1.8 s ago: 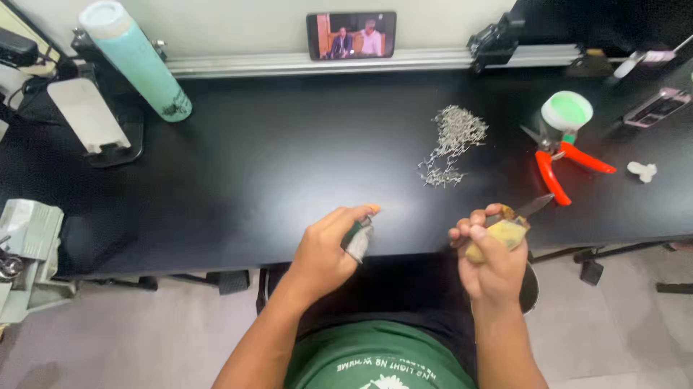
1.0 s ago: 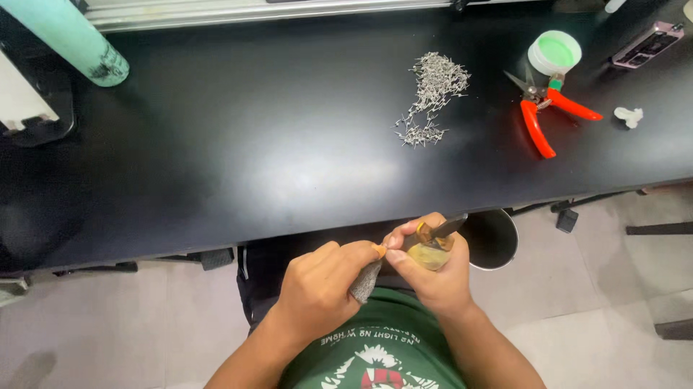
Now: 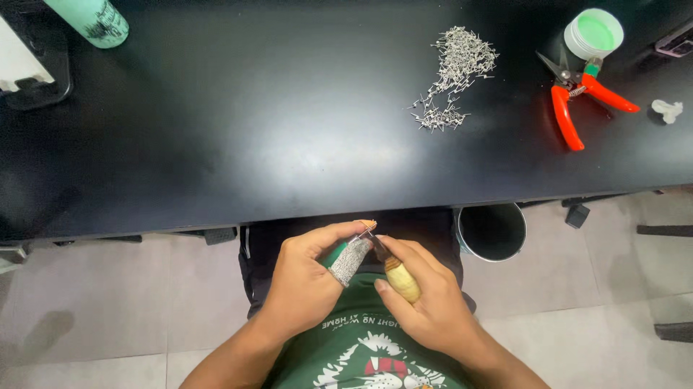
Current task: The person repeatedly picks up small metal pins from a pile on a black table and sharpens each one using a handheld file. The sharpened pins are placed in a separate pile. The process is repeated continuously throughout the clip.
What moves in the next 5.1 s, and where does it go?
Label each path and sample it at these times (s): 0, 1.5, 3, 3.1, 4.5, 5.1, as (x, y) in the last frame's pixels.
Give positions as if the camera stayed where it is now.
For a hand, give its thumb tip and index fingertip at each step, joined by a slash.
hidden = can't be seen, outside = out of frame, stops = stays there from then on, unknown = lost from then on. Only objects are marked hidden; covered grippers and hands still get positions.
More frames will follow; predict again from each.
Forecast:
hand file with yellow wooden handle: (395, 269) (388, 264) (391, 281) (398, 286) (484, 111) (498, 102)
green-handled pin holder: (339, 251) (330, 246) (329, 245) (328, 245) (167, 168) (204, 191)
small metal pin: (368, 230) (363, 226) (362, 232) (362, 232) (187, 142) (169, 155)
left hand: (358, 256)/(371, 223) (346, 251)/(368, 231) (332, 258)/(362, 232) (343, 254)/(362, 233) (179, 166)/(186, 139) (225, 171)/(228, 132)
right hand: (380, 282)/(381, 240) (378, 280)/(376, 237) (380, 299)/(376, 255) (386, 306)/(381, 260) (471, 124)/(467, 112) (469, 111)/(478, 97)

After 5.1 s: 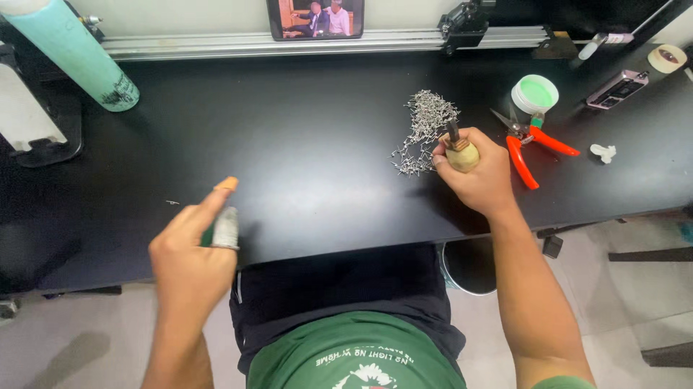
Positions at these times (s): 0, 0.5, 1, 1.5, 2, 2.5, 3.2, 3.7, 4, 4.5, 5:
hand file with yellow wooden handle: (459, 149) (491, 163) (436, 242) (397, 254) (381, 282) (382, 279) (377, 277) (377, 284) (378, 281) stops
green-handled pin holder: (209, 232) (318, 255) (322, 258) (325, 260) (328, 263) (332, 263) (332, 259) (323, 263) (325, 263) (324, 263) (330, 270)
small metal pin: hidden (445, 173) (390, 256) (372, 250) (354, 244) (360, 245) (353, 245) (349, 247) (351, 249) (349, 243) (356, 245)
left hand: (228, 213)/(233, 180) (339, 248)/(341, 231) (365, 268)/(380, 261) (352, 258)/(361, 236) (350, 265)/(358, 242) (353, 265)/(357, 238) (340, 260)/(354, 245) (329, 272)/(351, 247) (338, 270)/(354, 251) (334, 267)/(345, 240) (315, 279)/(347, 247)
right hand: (436, 157)/(443, 146) (450, 162)/(468, 149) (398, 256)/(411, 238) (375, 278)/(393, 224) (368, 298)/(369, 260) (371, 293)/(371, 257) (367, 291)/(365, 255) (369, 301)/(364, 265) (368, 298)/(365, 261) stops

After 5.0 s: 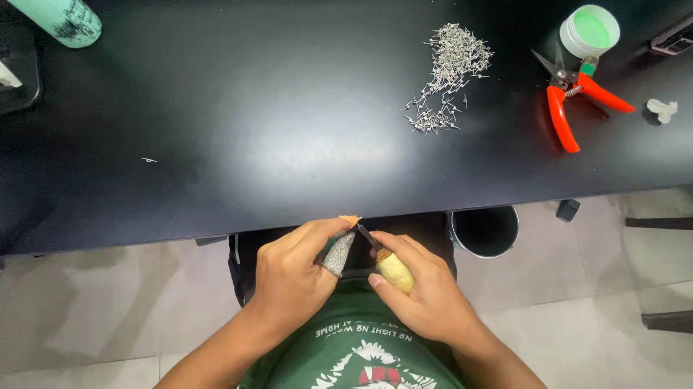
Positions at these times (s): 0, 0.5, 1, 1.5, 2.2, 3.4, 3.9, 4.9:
small metal pin: (358, 220) (354, 223) (350, 225) (346, 227) (354, 223) (357, 228) (354, 226) (345, 233)
left hand: (310, 256)/(347, 223) (337, 237)/(361, 233) (350, 227)/(353, 227) (322, 242)/(353, 212) (353, 239)/(360, 221) (331, 262)/(360, 232) (319, 245)/(348, 229) (349, 244)/(339, 228)

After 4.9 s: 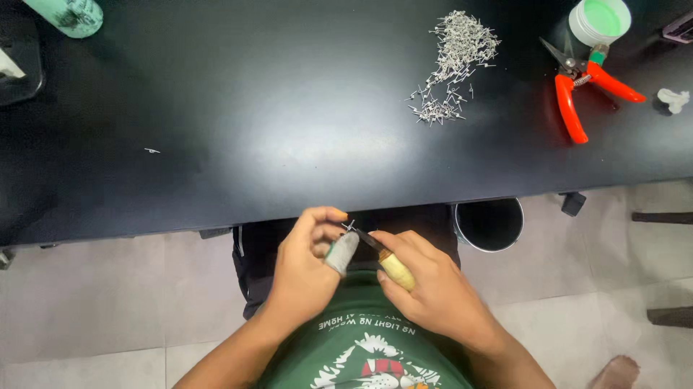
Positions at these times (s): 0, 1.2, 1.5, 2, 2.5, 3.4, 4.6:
hand file with yellow wooden handle: (388, 259) (402, 300) (394, 312) (393, 314) (522, 161) (437, 97) (428, 111)
green-handled pin holder: (330, 249) hidden hidden hidden (165, 203) (264, 189) (277, 184)
small metal pin: (350, 226) (325, 349) (321, 358) (327, 350) (237, 255) (131, 142) (131, 142)
small bunch of metal pins: (437, 108) (437, 108) (437, 108) (437, 108) (437, 108) (401, 127) (403, 127)
left hand: (354, 238)/(344, 221) (317, 344)/(305, 355) (313, 343)/(299, 366) (317, 329)/(299, 357) (181, 183)/(174, 157) (288, 179)/(282, 150) (301, 178)/(294, 155)
right hand: (383, 274)/(372, 236) (410, 317)/(379, 302) (383, 354)/(366, 313) (389, 364)/(375, 307) (485, 163)/(521, 117) (437, 125)/(424, 84) (427, 130)/(430, 104)

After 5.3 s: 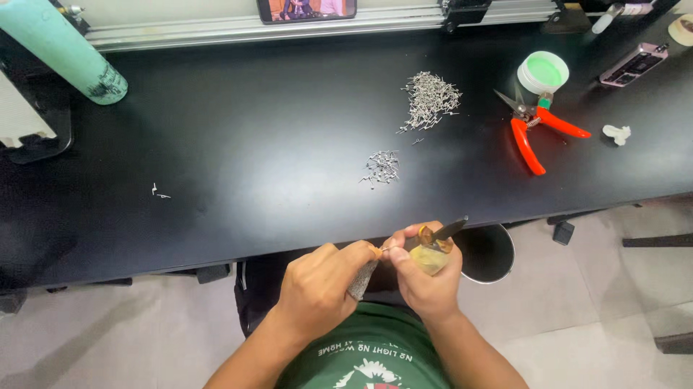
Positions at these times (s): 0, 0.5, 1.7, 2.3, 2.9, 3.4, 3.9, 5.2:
hand file with yellow wooden handle: (435, 246) (428, 251) (379, 275) (382, 275) (379, 272) (380, 276) stops
small metal pin: (384, 250) (387, 243) (353, 229) (354, 234) (353, 232) (348, 235) stops
left hand: (344, 262)/(372, 254) (365, 256)/(383, 238) (323, 242)/(346, 232) (322, 254)/(346, 235) (332, 250)/(344, 235) (318, 265)/(346, 235) (334, 261)/(350, 237) (311, 261)/(346, 243)
right hand: (395, 250)/(408, 236) (392, 250)/(404, 241) (367, 289)/(367, 250) (369, 287)/(370, 249) (369, 284)/(368, 246) (368, 292)/(368, 254) stops

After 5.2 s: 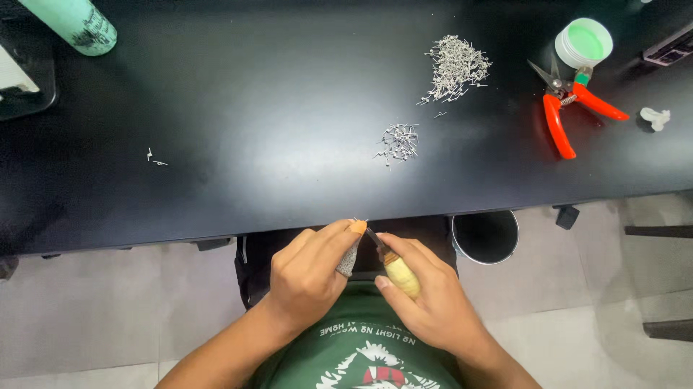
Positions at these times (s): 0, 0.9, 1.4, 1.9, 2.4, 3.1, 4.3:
hand file with yellow wooden handle: (394, 264) (384, 266) (412, 274) (397, 295) (414, 256) (383, 263) (380, 267)
green-handled pin holder: hidden hidden hidden hidden (344, 261) (328, 234) (328, 240)
small metal pin: (363, 221) hidden hidden (340, 323) (365, 242) (360, 222) (362, 227)
left hand: (320, 244)/(359, 227) (351, 237)/(349, 229) (340, 310)/(339, 300) (328, 321)/(318, 328) (345, 250)/(375, 222) (351, 243)/(366, 222) (338, 247)/(361, 228)
right hand: (380, 279)/(379, 236) (383, 271)/(375, 236) (406, 281)/(392, 272) (401, 294)/(372, 291) (398, 275)/(398, 227) (371, 280)/(370, 236) (368, 283)/(371, 238)

